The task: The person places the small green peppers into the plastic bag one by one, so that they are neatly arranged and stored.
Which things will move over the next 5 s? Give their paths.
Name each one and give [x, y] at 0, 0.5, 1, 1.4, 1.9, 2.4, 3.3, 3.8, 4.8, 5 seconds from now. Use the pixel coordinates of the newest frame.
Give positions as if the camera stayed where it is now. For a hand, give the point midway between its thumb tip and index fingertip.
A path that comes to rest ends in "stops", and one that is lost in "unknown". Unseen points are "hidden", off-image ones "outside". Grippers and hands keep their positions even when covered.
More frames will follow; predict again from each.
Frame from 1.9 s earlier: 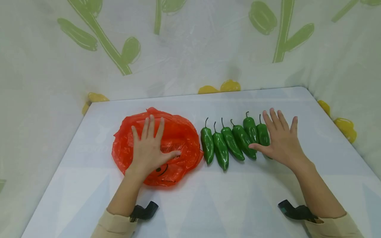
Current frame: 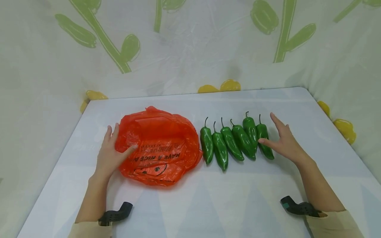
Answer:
small green pepper: [264, 139] [264, 139] [264, 139] [265, 139] [269, 137] [270, 135] [251, 130] [234, 128] [191, 128] [178, 129]
left hand: [124, 135] [122, 139] [121, 145] [120, 148] [119, 148] [120, 149] [118, 151] stops
right hand: [265, 126] [263, 129] [261, 133] [261, 134] [262, 132] [265, 129] [248, 127] [232, 126] [188, 129] [175, 130]

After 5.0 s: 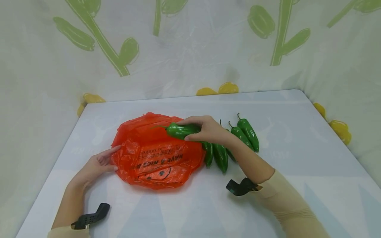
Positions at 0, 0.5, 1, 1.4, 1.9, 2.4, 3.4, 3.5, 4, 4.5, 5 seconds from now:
small green pepper: [185, 132] [160, 140] [158, 139] [159, 137] [159, 137] stops
right hand: [179, 133] [155, 142] [153, 139] [153, 136] [153, 138] [158, 141] [188, 135] [192, 133] [211, 130] [232, 128] [238, 129]

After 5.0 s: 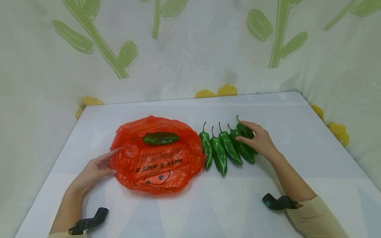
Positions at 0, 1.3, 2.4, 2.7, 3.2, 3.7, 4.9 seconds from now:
small green pepper: [246, 132] [253, 131] [248, 127] [238, 126] [220, 128] [199, 133] [159, 149]
right hand: [237, 131] [249, 129] [242, 126] [231, 126] [213, 128] [191, 135] [153, 150]

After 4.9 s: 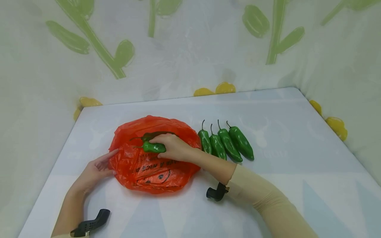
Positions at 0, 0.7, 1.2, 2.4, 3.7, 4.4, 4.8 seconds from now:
small green pepper: [241, 142] [241, 142] [241, 142] [241, 142] [241, 142] [239, 137] [242, 133]
right hand: [151, 150] [150, 152] [151, 151] [171, 147] [221, 138] [232, 136] [239, 134]

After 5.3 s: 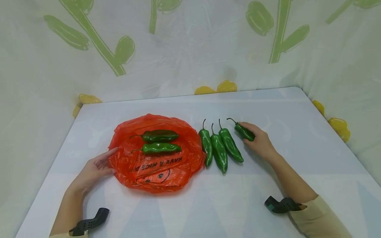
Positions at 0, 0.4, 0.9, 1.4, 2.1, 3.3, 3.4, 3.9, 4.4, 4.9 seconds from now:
small green pepper: [246, 133] [243, 131] [235, 131] [224, 132] [203, 137] [161, 157] [160, 158] [157, 163] stops
right hand: [241, 132] [238, 130] [230, 129] [218, 131] [197, 138] [155, 158] [154, 159] [150, 163] [150, 163] [150, 160]

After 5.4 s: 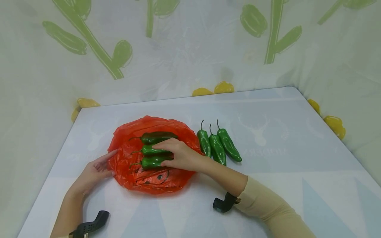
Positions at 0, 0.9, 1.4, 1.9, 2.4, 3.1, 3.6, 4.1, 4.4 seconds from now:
right hand: [155, 158] [176, 147] [186, 143] [197, 141] [209, 139] [221, 135] [222, 134] stops

